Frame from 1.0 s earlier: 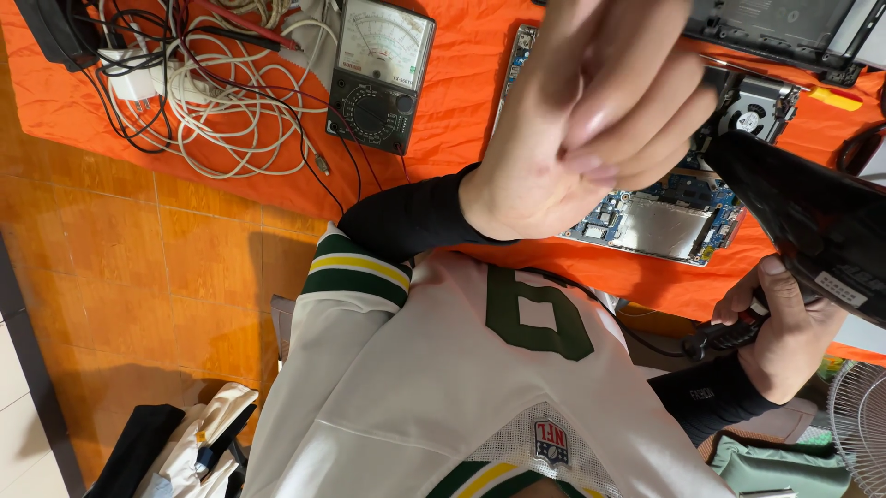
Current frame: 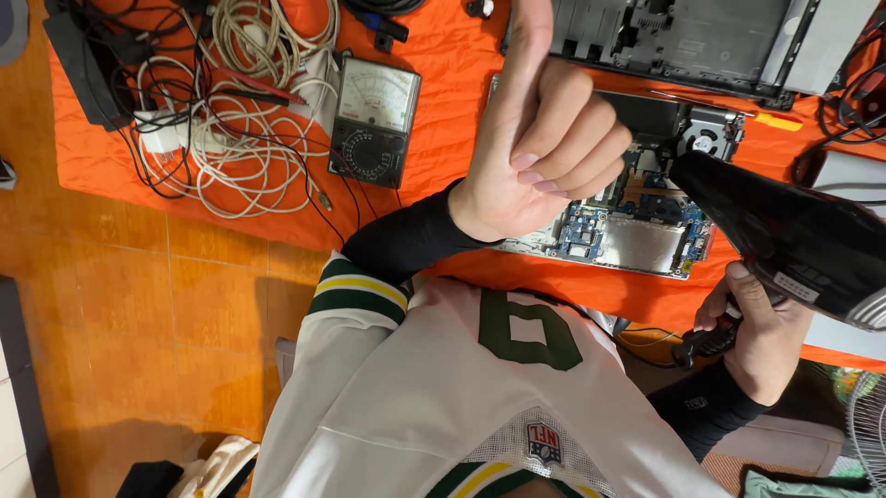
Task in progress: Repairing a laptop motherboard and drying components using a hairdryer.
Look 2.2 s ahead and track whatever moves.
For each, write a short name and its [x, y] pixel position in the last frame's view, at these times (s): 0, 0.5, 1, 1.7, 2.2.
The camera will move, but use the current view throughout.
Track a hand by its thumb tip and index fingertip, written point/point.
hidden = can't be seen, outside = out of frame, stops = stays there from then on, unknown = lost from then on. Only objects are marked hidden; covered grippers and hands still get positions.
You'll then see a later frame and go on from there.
black hairdryer: [792, 238] [793, 260] [798, 263] [794, 245] [551, 18]
left hand: [519, 18]/[514, 155] [479, 3]/[495, 135] [483, 10]/[488, 108] outside/[457, 108] [330, 46]/[393, 160]
right hand: [734, 267]/[738, 273] [726, 276]/[727, 284] [732, 281]/[730, 286] [728, 267]/[721, 282] [519, 57]/[510, 92]

